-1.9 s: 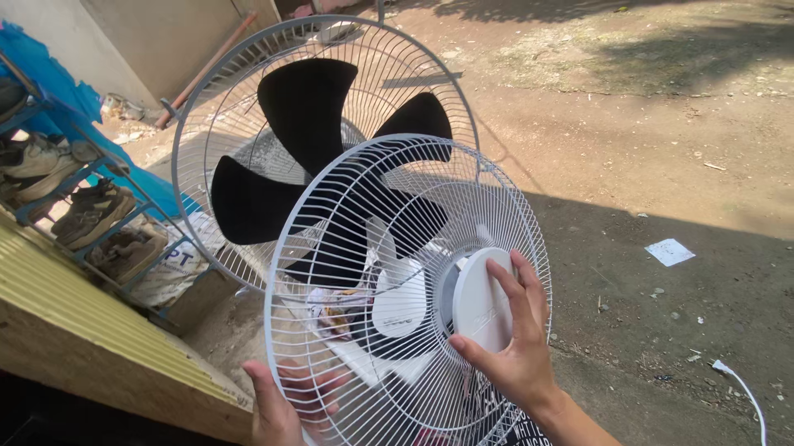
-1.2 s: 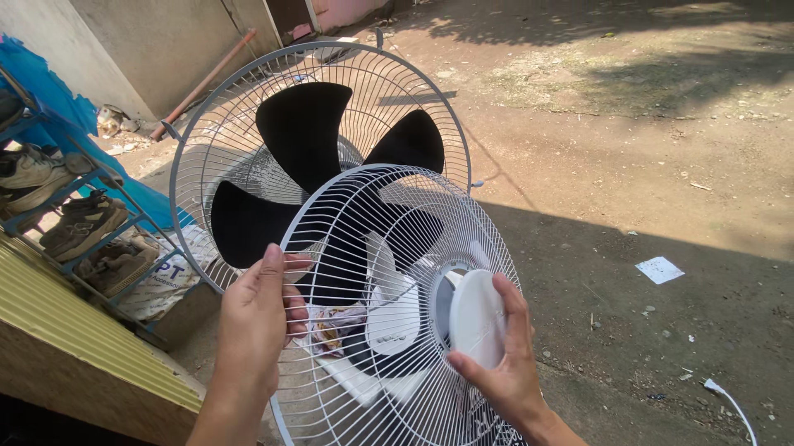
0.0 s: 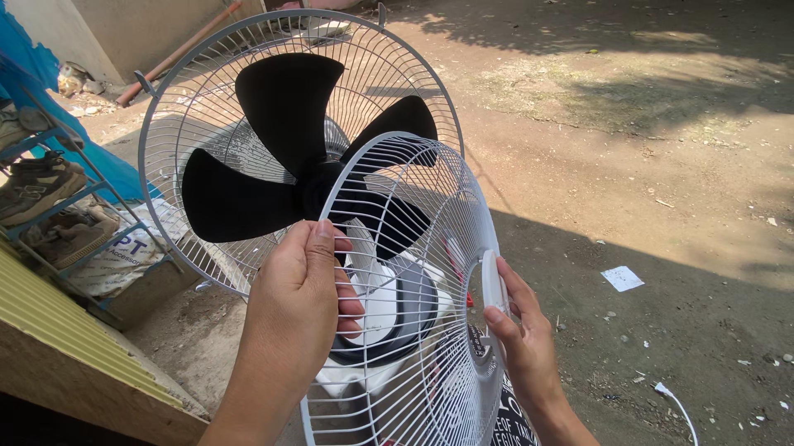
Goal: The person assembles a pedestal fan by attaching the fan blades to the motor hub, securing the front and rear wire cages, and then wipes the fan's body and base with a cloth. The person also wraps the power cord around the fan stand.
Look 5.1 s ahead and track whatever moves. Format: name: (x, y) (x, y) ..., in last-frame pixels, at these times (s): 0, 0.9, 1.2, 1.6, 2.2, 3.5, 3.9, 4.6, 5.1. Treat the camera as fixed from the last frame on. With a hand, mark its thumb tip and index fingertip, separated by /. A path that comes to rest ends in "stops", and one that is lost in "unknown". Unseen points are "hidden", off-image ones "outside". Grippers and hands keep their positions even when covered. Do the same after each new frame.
white wire front fan grille: (403, 304) (400, 301) (401, 306) (402, 306) (402, 306) (418, 302) (404, 296) (420, 302) (402, 308)
round white grille center cap: (494, 295) (478, 302) (473, 309) (471, 310) (471, 313) (478, 348) (472, 333) (477, 332) (452, 323)
left hand: (330, 218)/(356, 249) (324, 214)/(350, 239) (314, 219)/(342, 242) (328, 240)/(331, 247) (353, 283)/(356, 253) (323, 322)/(341, 284) (311, 313)/(328, 277) (309, 308)/(331, 272) (299, 299)/(318, 264)
right hand: (492, 312)/(501, 266) (466, 323)/(485, 265) (472, 319)/(481, 268) (466, 318)/(477, 271) (461, 323)/(476, 270) (494, 284)/(525, 225) (539, 276)/(573, 214) (533, 244)/(555, 193) (454, 335)/(478, 279)

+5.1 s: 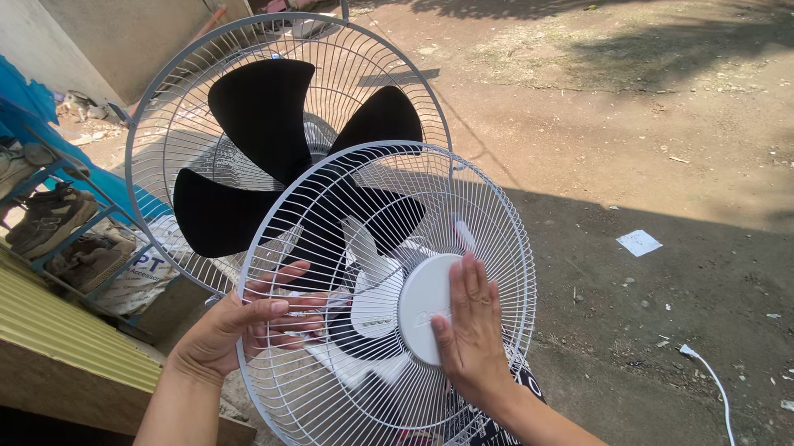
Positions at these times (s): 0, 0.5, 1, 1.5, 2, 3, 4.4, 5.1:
round white grille center cap: (437, 310) (435, 301) (442, 299) (442, 301) (460, 325) (456, 321) (457, 319) (450, 306)
left hand: (282, 302)/(304, 266) (279, 294)/(298, 262) (288, 284)/(305, 254) (314, 283)/(329, 252) (304, 312)/(329, 274) (291, 317)/(312, 279) (307, 310)/(330, 270) (309, 296)/(326, 262)
right hand: (438, 321)/(459, 264) (437, 328)/(444, 276) (488, 312)/(487, 279) (455, 270)/(469, 213) (502, 238)/(521, 180) (476, 294)/(484, 279) (454, 282)/(471, 227) (423, 330)/(455, 255)

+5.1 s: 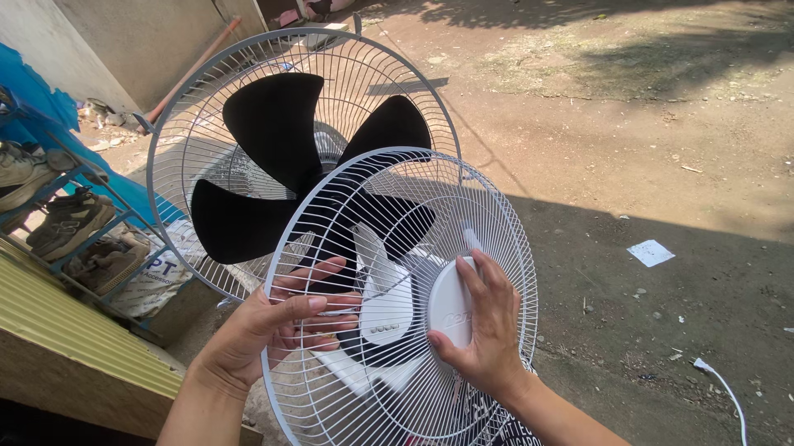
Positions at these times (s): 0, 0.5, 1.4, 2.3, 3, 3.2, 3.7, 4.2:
white wire front fan grille: (401, 304) (469, 258) (515, 370) (506, 377) (505, 370) (508, 369) (526, 303) (404, 210)
round white grille center cap: (459, 312) (534, 300) (502, 356) (495, 362) (493, 361) (493, 356) (546, 315) (460, 230)
left hand: (322, 300)/(338, 268) (418, 299)/(438, 250) outside outside outside outside (459, 390)/(478, 363) (298, 272)/(302, 239)
right hand: (432, 336)/(464, 261) (558, 263)/(578, 224) (516, 330)/(508, 321) (493, 331)/(492, 331) (502, 317)/(489, 321) (508, 318)/(497, 322) (585, 168)/(570, 172) (541, 173)/(510, 191)

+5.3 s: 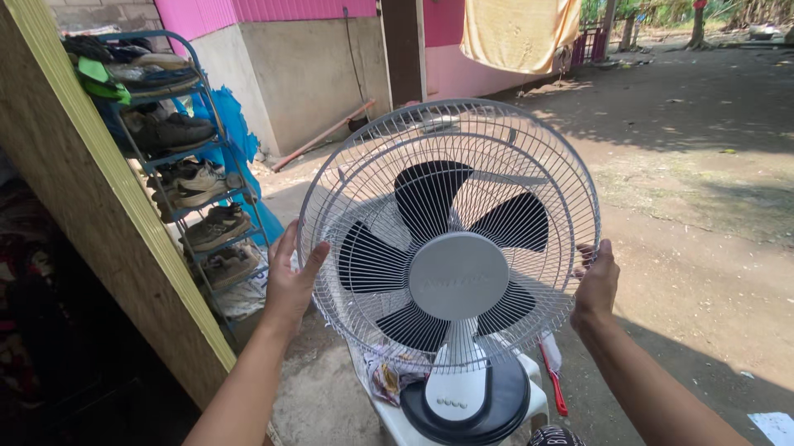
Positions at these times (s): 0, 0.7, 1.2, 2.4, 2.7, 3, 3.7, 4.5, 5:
white wire front fan grille: (449, 238) (446, 240) (441, 257) (442, 258) (441, 252) (437, 264) (440, 257) (430, 263) (429, 256)
round white grille center cap: (458, 275) (456, 286) (448, 291) (454, 290) (451, 288) (444, 295) (448, 295) (444, 301) (442, 298)
left hand: (326, 245)/(302, 221) (338, 262)/(308, 233) (334, 263)/(308, 237) (339, 264)/(312, 251) (336, 264)/(309, 254) (372, 226)/(326, 190) (492, 195)/(460, 151) stops
right hand: (608, 246)/(582, 253) (590, 251)/(606, 245) (584, 256)/(571, 250) (588, 259)/(563, 262) (590, 258)/(567, 267) (582, 262)/(561, 272) (582, 271)/(567, 278) (573, 294)/(572, 277) (529, 318)/(568, 277)

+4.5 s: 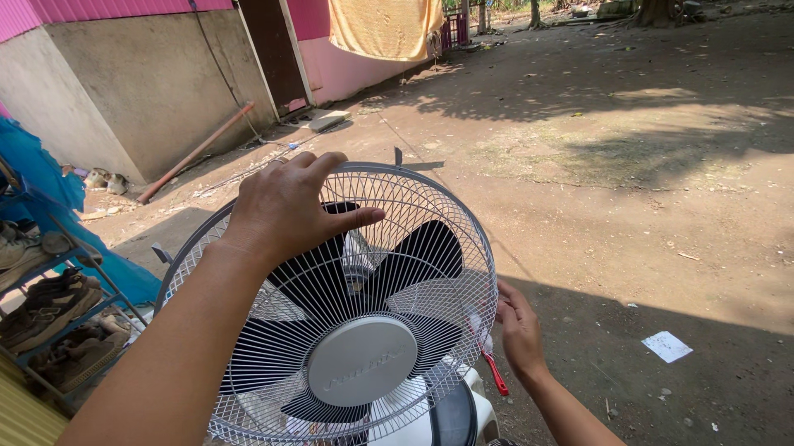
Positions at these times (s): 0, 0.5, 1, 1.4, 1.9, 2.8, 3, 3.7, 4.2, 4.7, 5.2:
left hand: (383, 222)/(338, 163) (381, 222)/(336, 162) (383, 218)/(334, 166) (384, 220)/(334, 170) (387, 222)/(326, 180) (389, 217)/(323, 186) (390, 217)/(325, 191) (364, 187)/(324, 163) (198, 309)/(185, 270) (205, 309)/(155, 247) (238, 338)/(185, 237)
right hand: (502, 299)/(497, 278) (465, 343)/(494, 281) (468, 333)/(488, 289) (463, 329)/(479, 291) (423, 192)/(415, 136) (412, 266)/(415, 157) (414, 266)/(413, 166) (340, 252)/(330, 138) (337, 243)/(330, 158) (347, 230)/(346, 156) (345, 231)/(345, 154)

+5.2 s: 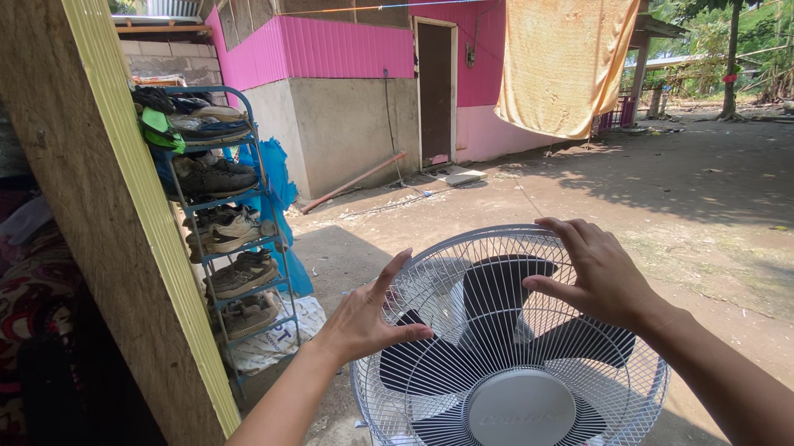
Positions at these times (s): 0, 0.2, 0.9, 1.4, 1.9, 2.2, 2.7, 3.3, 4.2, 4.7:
white wire front fan grille: (510, 359) (511, 353) (502, 343) (509, 346) (518, 342) (514, 334) (513, 337) (514, 330) (515, 333) (522, 325)
round white grille center cap: (521, 410) (523, 405) (516, 388) (521, 396) (520, 394) (521, 385) (523, 386) (531, 382) (528, 388) (533, 382)
left hand: (427, 339)/(407, 252) (430, 333)/(413, 246) (421, 326)/(393, 246) (442, 311)/(407, 246) (341, 393)/(361, 391) (358, 403)/(378, 392) (356, 406)/(381, 392) (372, 407)/(379, 399) (374, 415)/(356, 382) (366, 394)/(373, 378)
right hand: (527, 284)/(540, 221) (528, 282)/(540, 219) (564, 307)/(556, 215) (576, 302)/(568, 225) (569, 291)/(575, 216) (566, 286)/(574, 211) (576, 284)/(598, 209) (649, 260)/(626, 261) (647, 270)/(629, 270) (659, 260)/(635, 265)

